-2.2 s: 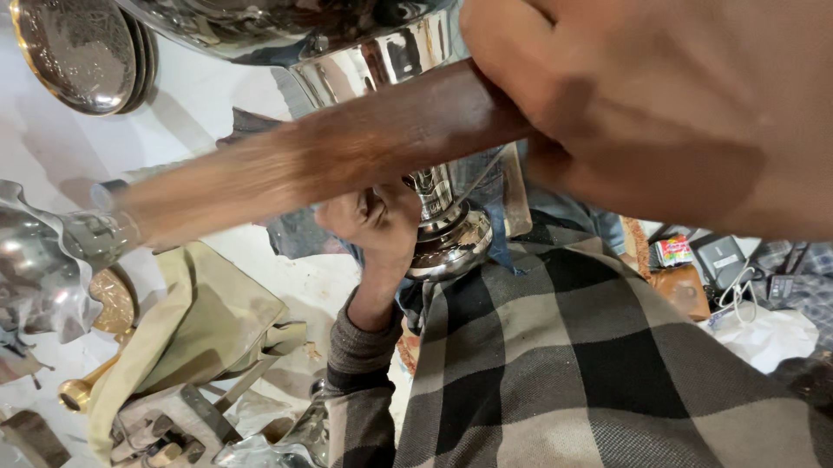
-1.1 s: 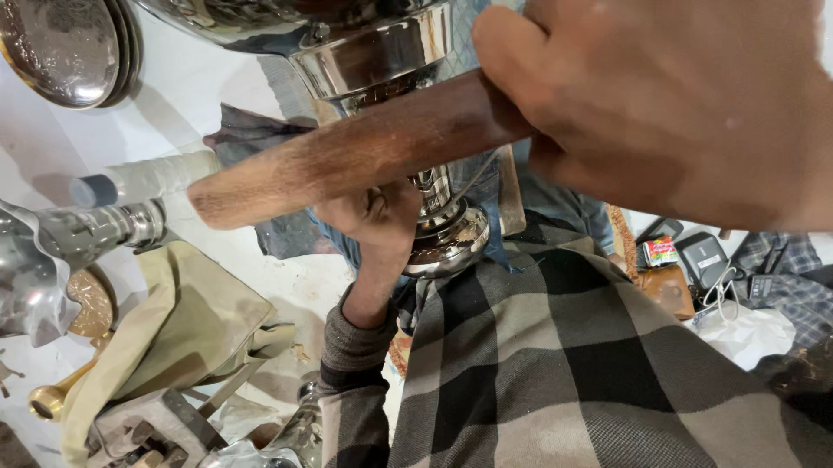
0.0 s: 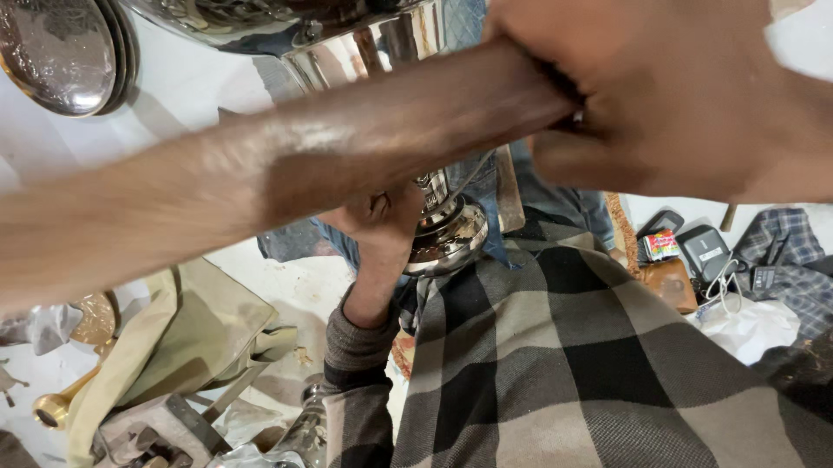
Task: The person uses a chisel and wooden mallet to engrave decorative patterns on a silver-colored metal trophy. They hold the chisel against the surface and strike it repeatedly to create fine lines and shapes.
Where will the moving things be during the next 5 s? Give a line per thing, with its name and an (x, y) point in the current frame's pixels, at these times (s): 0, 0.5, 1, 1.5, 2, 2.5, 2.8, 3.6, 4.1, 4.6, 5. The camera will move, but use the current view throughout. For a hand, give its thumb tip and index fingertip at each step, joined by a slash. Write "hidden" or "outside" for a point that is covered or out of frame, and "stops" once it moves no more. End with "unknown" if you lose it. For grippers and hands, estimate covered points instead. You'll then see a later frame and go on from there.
wooden mallet stick: (293, 165) (349, 147) (287, 112) (386, 106) (306, 113) (333, 115) (363, 114) (303, 103) (390, 117) (393, 117) (367, 96)
left hand: (379, 174)/(388, 169) (383, 172)/(387, 163) (367, 167)/(380, 158) (370, 167)/(378, 138) (377, 172)/(384, 138) (381, 161)/(384, 131) (382, 165)/(389, 138) (394, 167)/(394, 136) (403, 175)/(403, 132) (405, 184)/(404, 129) (412, 184)/(407, 122)
right hand: (532, 120)/(517, 54) (564, 107)/(552, 50) (561, 124)/(551, 47) (566, 113)/(563, 48) (561, 127)/(563, 59) (571, 118)/(568, 59) (560, 128)/(554, 51) (564, 130)/(555, 49) (562, 118)/(553, 50) (575, 116)/(563, 46) (571, 123)/(563, 65)

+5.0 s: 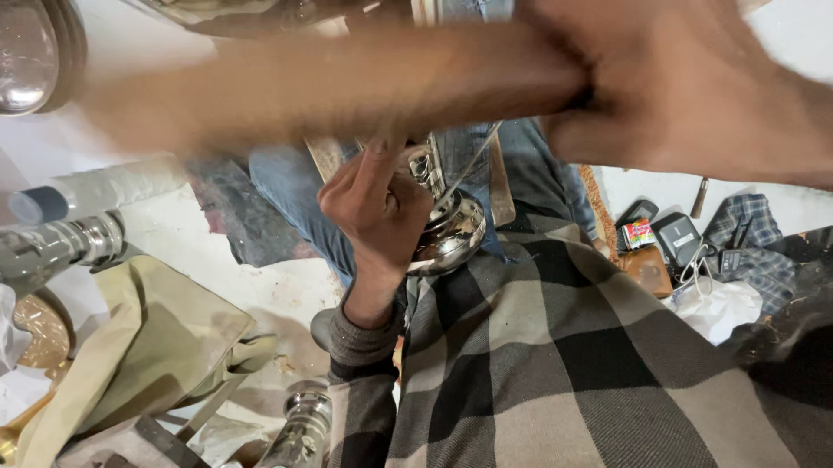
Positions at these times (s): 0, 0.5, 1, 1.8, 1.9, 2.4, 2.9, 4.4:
wooden mallet stick: (351, 88) (589, 97) (519, 89) (441, 87) (435, 140) (668, 49) (405, 120) (466, 65)
small metal chisel: hidden (378, 149) (438, 137) (427, 150) (427, 149) (428, 148) hidden (433, 148)
left hand: (399, 181)/(395, 116) (392, 166)/(392, 150) (411, 188)/(431, 122) (407, 196)/(413, 142) (410, 201)/(417, 148) (406, 200)/(412, 148) (406, 200)/(411, 147) (413, 196)/(418, 139)
right hand: (561, 115)/(554, 56) (495, 171)/(517, 159) (543, 178)/(571, 168) (593, 153)/(609, 118) (602, 151)/(608, 112) (589, 145)/(609, 112) (570, 144)/(586, 111) (574, 145)/(576, 98)

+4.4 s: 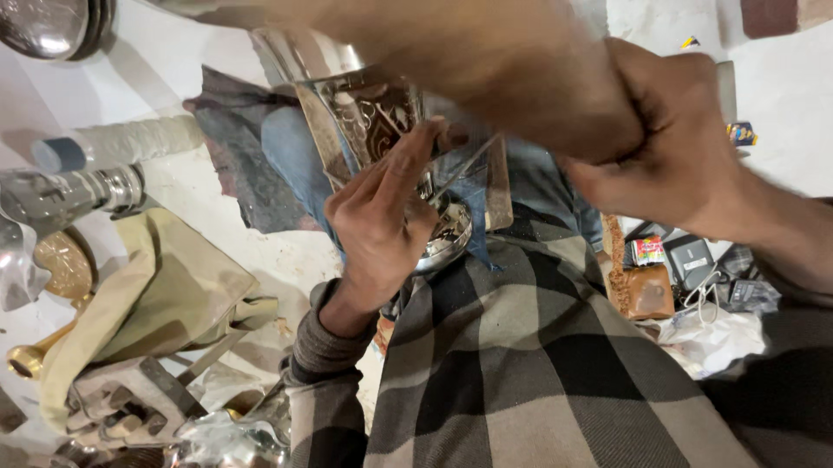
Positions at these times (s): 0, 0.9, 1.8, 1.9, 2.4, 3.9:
wooden mallet stick: (482, 58) (561, 87) (431, 78) (456, 50) (432, 93) (470, 57)
small metal chisel: (436, 143) (404, 169) (420, 132) (422, 128) hidden (413, 135)
left hand: (412, 189)/(421, 133) (389, 180)/(400, 134) (404, 187)/(420, 125) (407, 182)/(420, 119) (416, 189)/(431, 137) (395, 149)/(397, 112)
right hand: (583, 157)/(592, 107) (523, 187)/(538, 170) (624, 138)/(639, 96) (637, 153)/(651, 108) (631, 145)/(642, 90) (554, 147)/(574, 119)

